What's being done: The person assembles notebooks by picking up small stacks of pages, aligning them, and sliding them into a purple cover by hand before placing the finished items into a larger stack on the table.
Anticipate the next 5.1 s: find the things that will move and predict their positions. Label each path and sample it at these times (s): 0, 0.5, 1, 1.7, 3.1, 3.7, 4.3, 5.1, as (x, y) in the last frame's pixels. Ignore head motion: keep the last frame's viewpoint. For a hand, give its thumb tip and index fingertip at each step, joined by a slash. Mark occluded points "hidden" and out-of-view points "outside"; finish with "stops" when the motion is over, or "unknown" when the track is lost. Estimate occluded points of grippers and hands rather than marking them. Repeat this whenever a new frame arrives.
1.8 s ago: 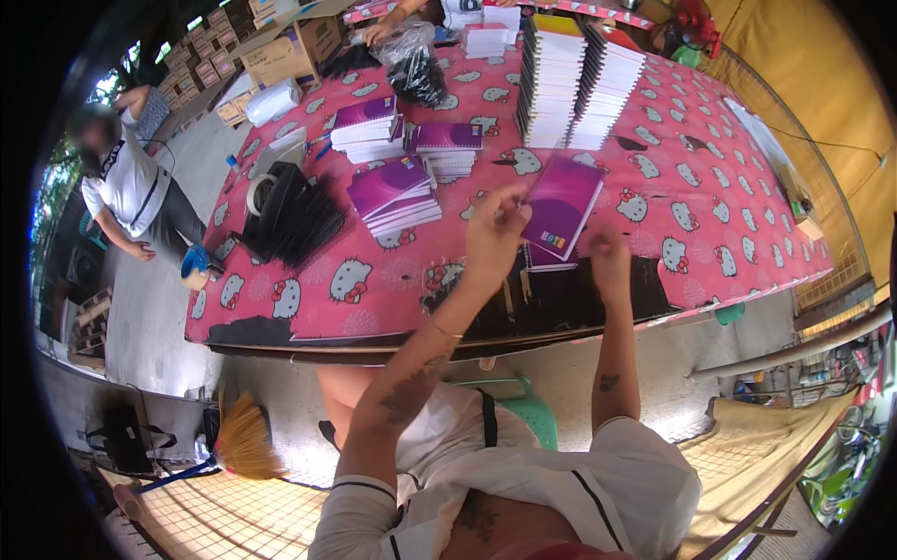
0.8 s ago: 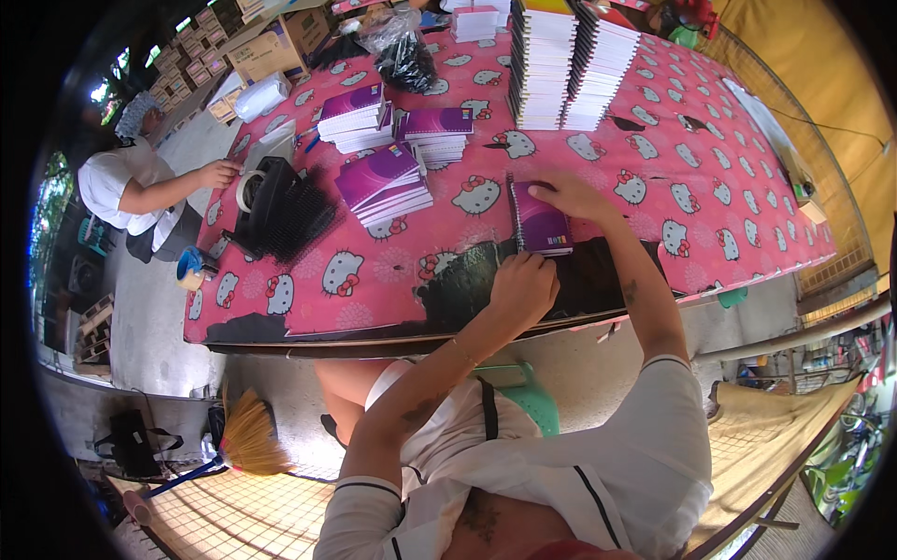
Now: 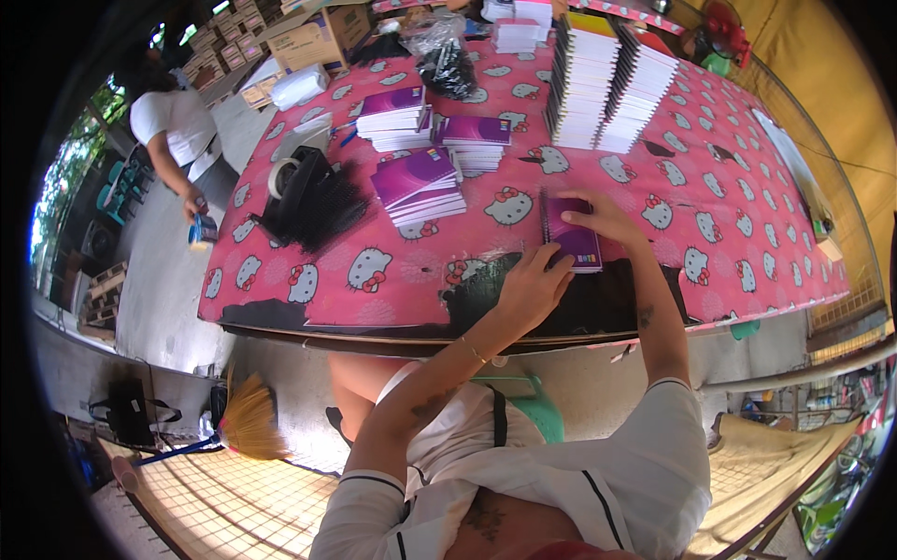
purple notebook: (412, 174) (461, 218) (444, 299) (437, 302) (427, 311) (425, 313) (419, 316) (413, 302)
black spiral coil: hidden hidden hidden (343, 313) (361, 313) (371, 311) (387, 304) (394, 284)
left hand: (566, 275)/(567, 257) (427, 247)/(433, 224) (348, 227)/(344, 214) (377, 312)/(375, 299) (388, 315)/(385, 302) (390, 320)/(384, 302) (386, 318)/(381, 294) (443, 352)/(404, 310)
right hand: (564, 217)/(560, 195) (502, 252)/(510, 212) (449, 296)/(456, 272) (448, 302)/(445, 288) (444, 309)/(439, 298) (446, 312)/(437, 299) (438, 316)/(429, 299) (429, 303)/(420, 283)

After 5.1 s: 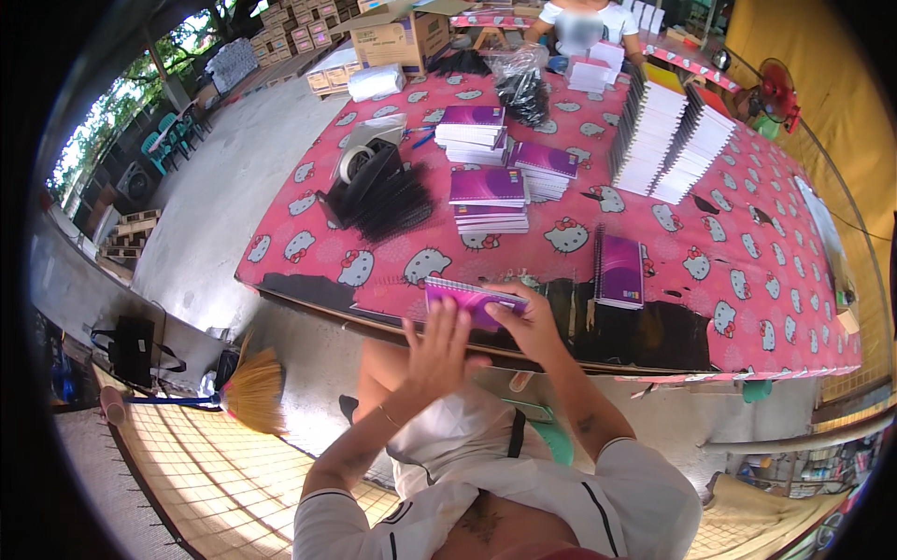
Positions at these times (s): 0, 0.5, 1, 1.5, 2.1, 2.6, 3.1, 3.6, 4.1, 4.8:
purple notebook: (474, 304) (462, 314) (465, 308) (471, 311) (476, 314) (524, 273) (628, 268) stops
purple notebook: (486, 185) (486, 185) (486, 185) (486, 185) (486, 185) (486, 185) (486, 185) (485, 184) (486, 187) (490, 309)
black spiral coil: (457, 284) (458, 304) (466, 300) (471, 303) (476, 301) (522, 263) (600, 259) (603, 266) stops
left hand: (486, 358)/(460, 311) (486, 370)/(467, 324) (496, 364)/(478, 313) (484, 316)/(487, 293) (488, 313)/(487, 301) (520, 296)/(520, 268) (614, 265)/(619, 245) (483, 207)/(490, 190) (479, 197)/(482, 183) (406, 218)/(404, 206)
right hand: (487, 308)/(482, 289) (477, 320)/(470, 297) (482, 318)/(473, 297) (479, 321)/(477, 307) (513, 308)/(510, 297) (540, 290)/(554, 253) (639, 268)/(650, 251) (630, 263)/(641, 243) (542, 286)/(551, 261) (502, 312)/(500, 296)

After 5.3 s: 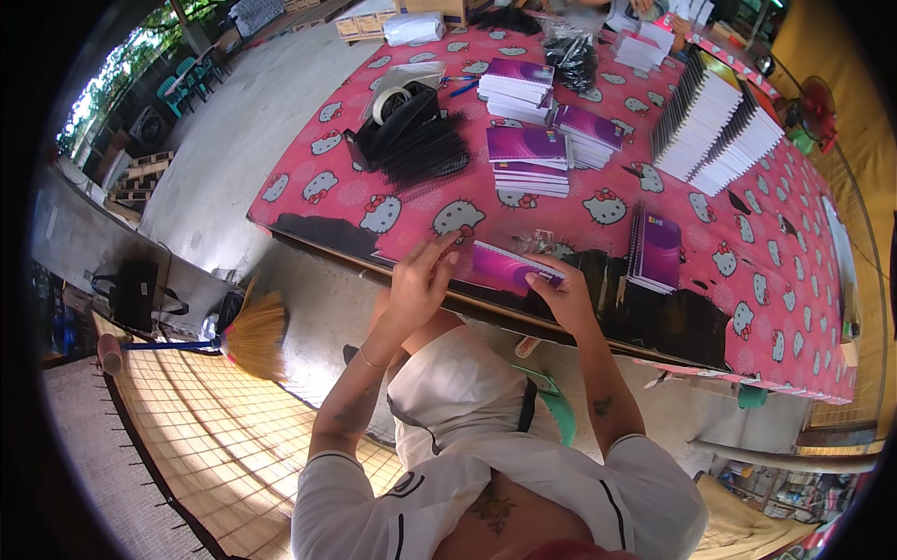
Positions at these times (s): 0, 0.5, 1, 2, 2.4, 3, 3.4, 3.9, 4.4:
purple notebook: (514, 270) (515, 269) (508, 270) (509, 280) (518, 274) (505, 278) (509, 280) (500, 281) (506, 278)
black spiral coil: (437, 246) (437, 243) (437, 235) (480, 250) (492, 241) (485, 264) (501, 264) (493, 273) (500, 268)
left hand: (453, 258)/(455, 233) (460, 253)/(460, 246) (460, 244)/(452, 241) (479, 258)/(478, 243) (508, 306)/(488, 248) (515, 312)/(494, 247) (524, 312)/(502, 251) (522, 314)/(505, 255) (525, 311)/(510, 250)
right hand: (529, 277)/(523, 259) (530, 276)/(525, 258) (524, 278)/(519, 261) (526, 283)/(520, 262) (533, 277)/(530, 255) (515, 285)/(509, 262) (516, 286)/(511, 265) (507, 294)/(499, 269) (511, 287)/(503, 264)

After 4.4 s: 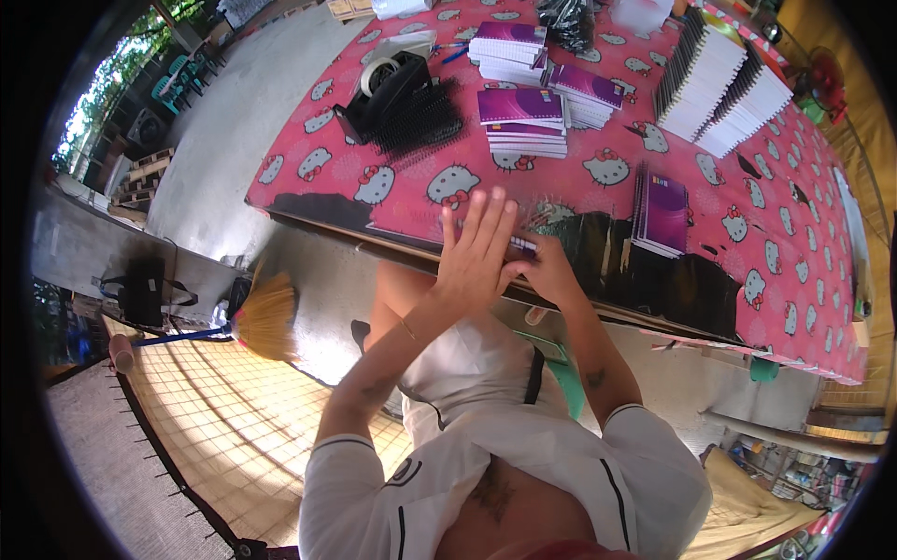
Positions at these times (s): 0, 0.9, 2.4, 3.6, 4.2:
purple notebook: (505, 248) (499, 242) (663, 214) stops
purple notebook: (520, 105) (520, 105) (520, 105) (533, 226) (534, 231)
black spiral coil: (498, 238) (500, 228) (636, 206) stops
left hand: (525, 282)/(506, 219) (509, 254)/(518, 237) (569, 155)/(578, 133) (474, 220)/(475, 200) (476, 206)/(474, 195)
right hand: (509, 257)/(500, 233) (539, 243)/(546, 237) (667, 251)/(681, 222) (545, 232)/(542, 217) (544, 237)/(541, 222)

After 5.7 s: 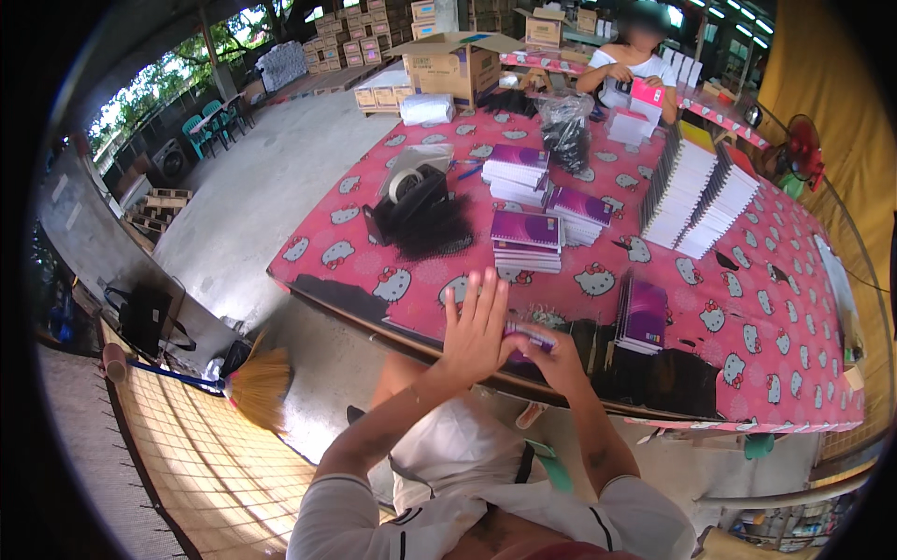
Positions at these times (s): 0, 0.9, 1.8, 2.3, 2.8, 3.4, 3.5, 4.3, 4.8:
purple notebook: (513, 340) (499, 338) (509, 344) (509, 352) (521, 357) (654, 287) (650, 300) (644, 311) (644, 311)
purple notebook: (526, 228) (526, 228) (526, 228) (526, 228) (526, 228) (526, 228) (526, 228) (531, 227) (530, 334)
black spiral coil: (498, 323) (503, 330) (512, 336) (515, 332) (526, 335) (636, 288) (632, 294) (625, 306) (625, 306)
left hand: (526, 341)/(498, 286) (528, 384)/(521, 332) (519, 341)/(526, 326) (524, 340)/(526, 331) (525, 353)/(534, 339) (639, 310)/(647, 281) (637, 307)/(647, 283) (514, 248)/(530, 229) (441, 251)/(440, 242)
right hand: (521, 344)/(516, 323) (517, 350)/(512, 326) (517, 354)/(518, 328) (542, 345)/(544, 339) (550, 345)/(558, 339) (664, 308)/(678, 281) (661, 310)/(674, 284) (638, 316)/(660, 287) (539, 338)/(558, 313)

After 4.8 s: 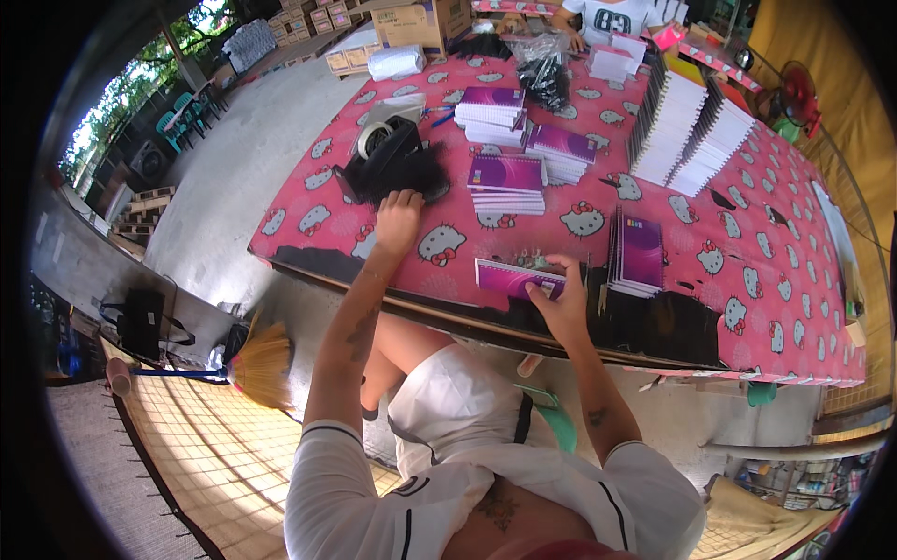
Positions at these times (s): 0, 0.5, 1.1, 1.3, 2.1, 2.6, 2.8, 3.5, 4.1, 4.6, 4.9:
purple notebook: (520, 281) (503, 281) (501, 284) (498, 291) (493, 302) (515, 291) (507, 297) (492, 295) (483, 285) (501, 292) (503, 292)
black spiral coil: hidden (424, 255) (426, 264) (428, 268) (457, 281) (483, 266) (480, 274) (480, 282) (483, 276) (501, 282) (503, 280)
left hand: (421, 202)/(419, 193) (443, 259)/(440, 242) (449, 274)/(446, 261) (451, 280)/(450, 262) (465, 291)/(456, 275) (504, 329)/(483, 275) (507, 305)/(482, 247) (512, 304)/(487, 248) (510, 346)/(500, 298) (507, 294)/(510, 270) (513, 295)/(517, 280)
right hand: (530, 285)/(548, 257) (519, 287)/(526, 262) (516, 288)/(515, 276) (516, 293)/(515, 281) (512, 302)/(508, 290) (526, 292)/(525, 279) (520, 294)/(519, 281) (498, 302)/(495, 280) (502, 299)/(498, 280) (501, 302)/(503, 282) (534, 289)/(530, 277)

